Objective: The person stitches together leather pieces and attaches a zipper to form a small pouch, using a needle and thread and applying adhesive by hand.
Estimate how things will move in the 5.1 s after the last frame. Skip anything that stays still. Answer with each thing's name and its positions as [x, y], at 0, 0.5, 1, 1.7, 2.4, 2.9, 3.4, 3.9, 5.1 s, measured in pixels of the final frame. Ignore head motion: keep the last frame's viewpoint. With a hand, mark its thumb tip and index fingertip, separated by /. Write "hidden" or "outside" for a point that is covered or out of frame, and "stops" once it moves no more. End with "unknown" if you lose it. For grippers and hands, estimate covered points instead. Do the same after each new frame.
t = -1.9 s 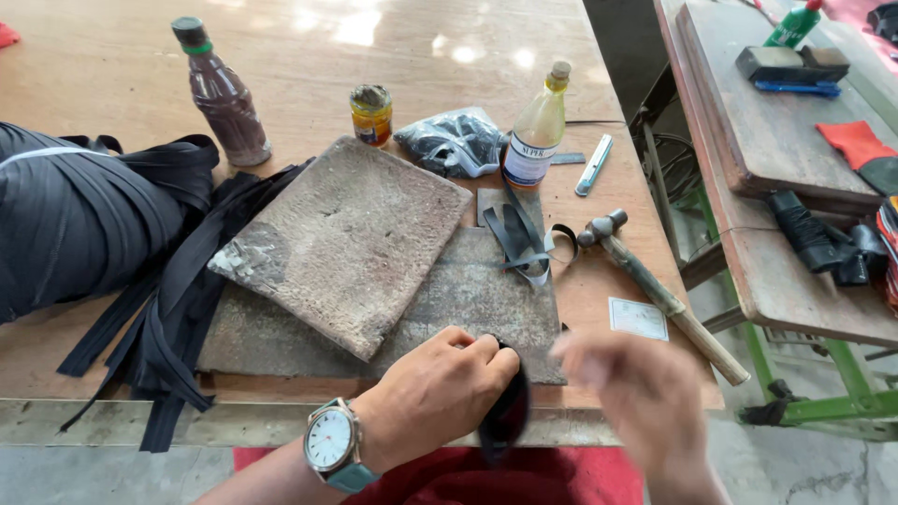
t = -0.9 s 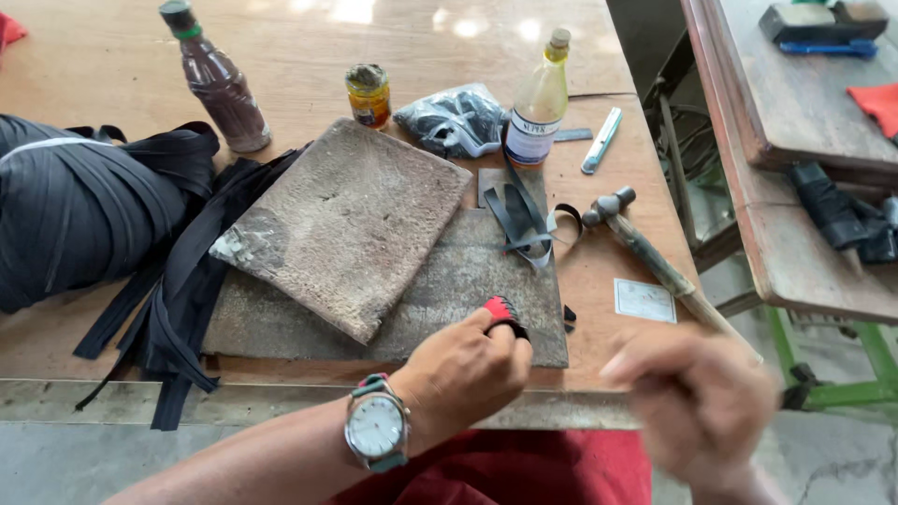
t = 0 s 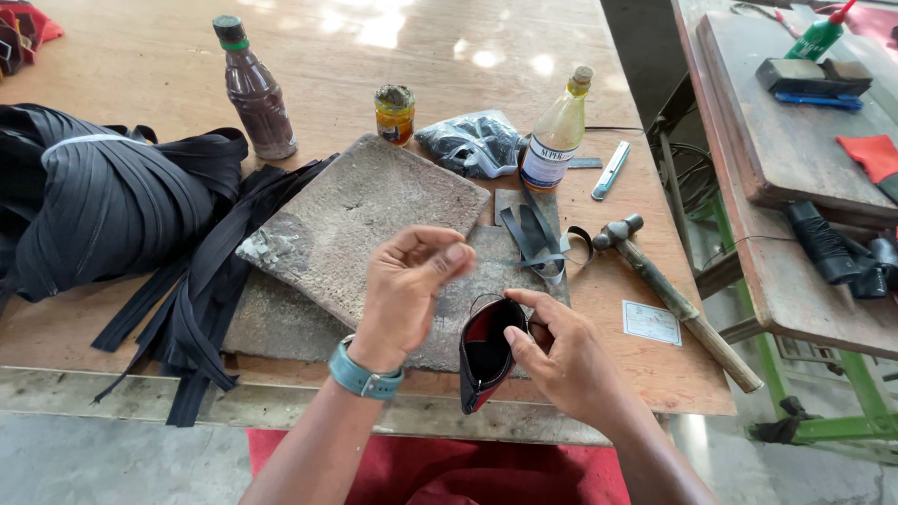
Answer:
red and black leather pouch: [487, 355] [484, 355] [490, 350] [502, 353] [538, 382] [538, 382] [533, 361] [513, 366] [525, 347]
thin black thread with needle: [481, 296] [489, 295] [476, 294] [526, 285] [573, 275] [592, 270] [556, 310] [577, 305] [535, 307]
left hand: [454, 251]/[458, 239] [485, 301]/[496, 289] [469, 295]/[505, 264] [481, 308]/[503, 302] [506, 275]/[512, 270] [521, 349]/[540, 298] [506, 316]/[520, 311] [557, 341]/[576, 330] [526, 309]/[524, 302]
right hand: [510, 336]/[511, 297] [506, 336]/[506, 294] [510, 332]/[510, 292] [513, 330]/[512, 290] [599, 277]/[585, 250] [621, 270]/[607, 248] [622, 268]/[608, 246] [622, 251]/[610, 233] [545, 312]/[546, 312]

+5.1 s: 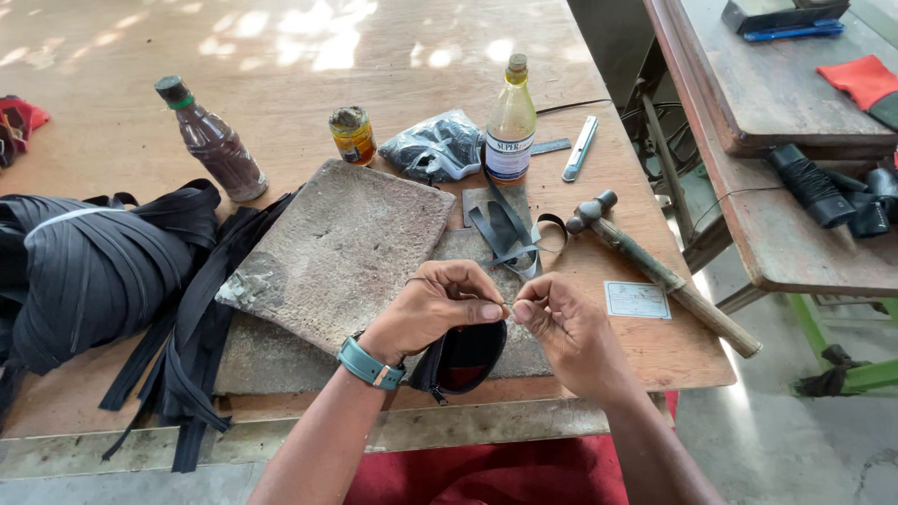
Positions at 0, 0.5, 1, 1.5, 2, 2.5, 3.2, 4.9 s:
red and black leather pouch: [463, 358] [461, 358] [459, 360] [461, 321] [458, 333] [458, 346] [457, 361] [514, 463]
thin black thread with needle: [508, 306] [452, 319] [464, 315] [495, 368] [490, 363] [490, 361] hidden hidden
left hand: [496, 310]/[494, 303] [468, 282]/[467, 269] [490, 312]/[488, 308] [474, 348]/[470, 341] [465, 336]/[463, 332] [470, 326]/[464, 321] [476, 316]/[487, 304] [552, 399]/[556, 391]
right hand: [519, 309]/[522, 309] [490, 341]/[502, 292] [508, 278]/[504, 286] [525, 290]/[515, 302] [517, 284]/[514, 295] [511, 287]/[509, 299] [491, 295]/[491, 293] [575, 343]/[568, 339]

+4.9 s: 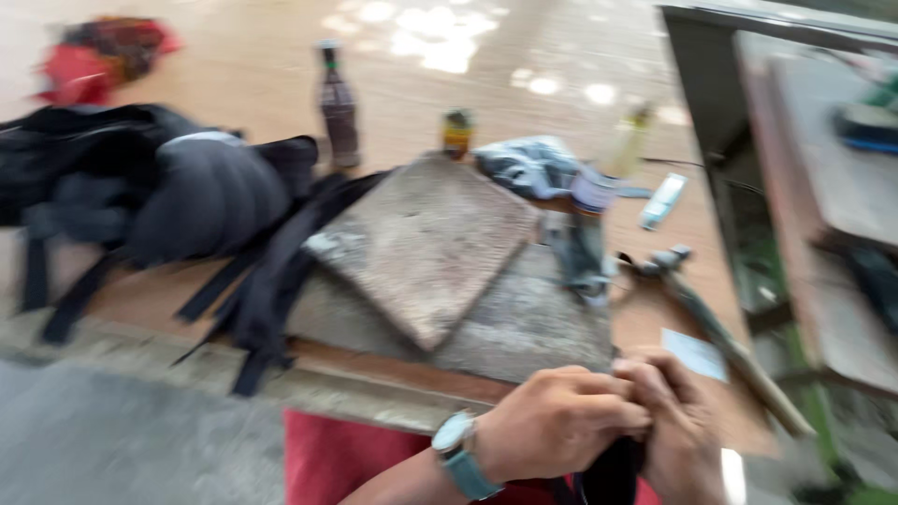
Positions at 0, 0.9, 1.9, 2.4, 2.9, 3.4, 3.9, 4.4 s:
red and black leather pouch: [615, 470] [565, 461] [530, 386] [526, 367] [510, 352] [493, 336] [484, 375] [381, 345]
silver utility knife: [662, 201] [662, 201] [662, 201] [655, 210] [682, 197] [784, 276] [767, 372] [598, 381]
thin black thread with needle: hidden [573, 399] [596, 295] [574, 321] [569, 304] [552, 283] [557, 304] hidden
left hand: [631, 426]/[638, 419] [572, 385]/[577, 375] [557, 340]/[543, 336] [553, 318]/[533, 326] [535, 305]/[532, 306] [534, 272]/[527, 288] [538, 303]/[531, 317] [447, 285]/[435, 286]
right hand: [649, 382]/[640, 375] [564, 418]/[556, 406] [615, 298]/[605, 311] [693, 221]/[668, 183] [699, 201]/[695, 209] [789, 291]/[766, 305] [786, 387]/[756, 392] [604, 421]/[608, 378]

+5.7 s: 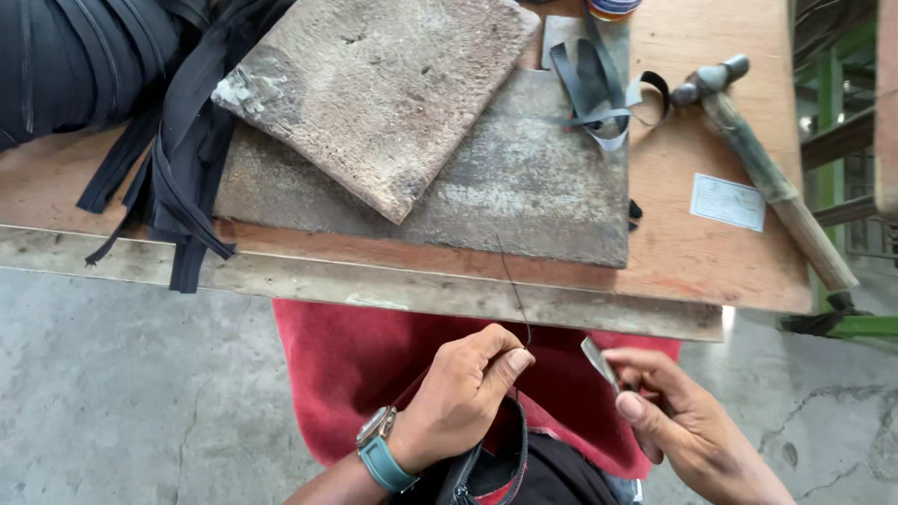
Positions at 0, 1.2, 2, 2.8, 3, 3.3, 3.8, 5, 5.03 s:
red and black leather pouch: [488, 460] [594, 460] [621, 467] [606, 427] [603, 442] [586, 442] [560, 438] [551, 486] [557, 494]
silver utility knife: [610, 376] [728, 417] [711, 413] [681, 355] [681, 358] [661, 371] [632, 394] [637, 449] [655, 444]
thin black thread with needle: [516, 295] [676, 324] [711, 318] hidden hidden hidden hidden hidden hidden
left hand: [525, 351]/[522, 357] [704, 346]/[679, 338] [728, 340]/[706, 336] [634, 349]/[659, 354] [652, 386]/[651, 381] [620, 399]/[635, 384] [598, 399]/[603, 389] [552, 464]/[559, 453] [551, 471]/[560, 461]
right hand: [622, 393]/[608, 358] [684, 397]/[732, 379] [725, 409]/[736, 403] [691, 377]/[700, 352] [692, 381]/[702, 354] [674, 390]/[687, 344] [646, 406]/[641, 355] [689, 433]/[693, 361] [716, 426]/[723, 358]

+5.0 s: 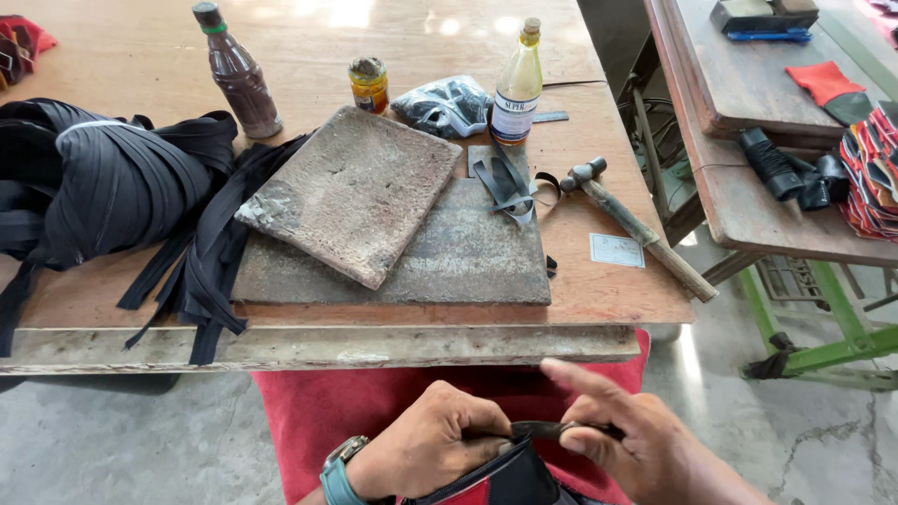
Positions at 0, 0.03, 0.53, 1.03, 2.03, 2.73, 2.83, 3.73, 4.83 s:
red and black leather pouch: [498, 481] [504, 485] [469, 439] [448, 316] [451, 324] [487, 298] [494, 296] [515, 358] [493, 260]
silver utility knife: [561, 431] [573, 425] [743, 347] [547, 408] [565, 136] [589, 153] stops
left hand: [497, 460]/[503, 452] [495, 464]/[503, 456] [486, 395]/[494, 390] [436, 272]/[396, 202] [430, 270]/[404, 227] [484, 247]/[478, 205] [481, 250]/[477, 213] [490, 280]/[495, 252] [407, 111]/[330, 49]
right hand: [601, 412]/[593, 353] [619, 402]/[613, 346] [783, 318]/[729, 298] [590, 387]/[563, 403] [573, 151]/[584, 132] [507, 270]/[510, 210] [511, 262]/[521, 211] [522, 304]/[523, 253] [534, 261]/[558, 205]

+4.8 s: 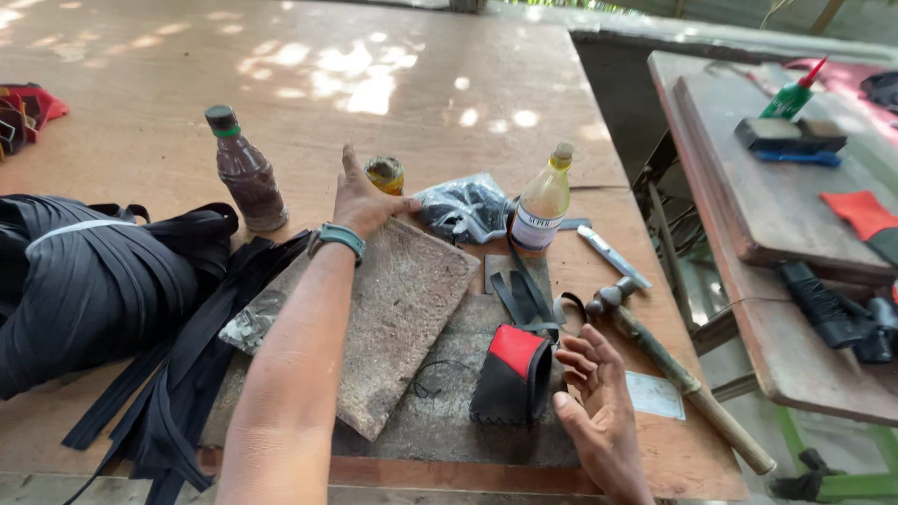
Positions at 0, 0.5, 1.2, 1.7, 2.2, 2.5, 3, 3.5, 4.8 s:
red and black leather pouch: [512, 376] [512, 376] [512, 376] [512, 376] [512, 376] [512, 376] [512, 376] [512, 376] [531, 361]
small yellow glue jar: [384, 180] [382, 169] [420, 320] [404, 308] [400, 324] [387, 326] [385, 327] [389, 323] [400, 320]
crusty yellow jar lid: [383, 168] [380, 158] [421, 304] [401, 301] [443, 237] [420, 274] hidden hidden [430, 292]
left hand: [422, 205]/[344, 140] [405, 178]/[364, 135] [423, 390]/[393, 237] [427, 337]/[403, 316] [407, 355]/[390, 319] [400, 358]/[378, 316] [400, 365]/[375, 321] [399, 362]/[373, 324] [513, 453]/[539, 316]
right hand: [561, 400]/[587, 331] [590, 382]/[607, 335] [412, 320]/[403, 276] [394, 331]/[404, 282] [425, 279]/[413, 221] [410, 299]/[393, 231] [437, 342]/[378, 333] [436, 331]/[380, 332] [627, 374]/[648, 300]

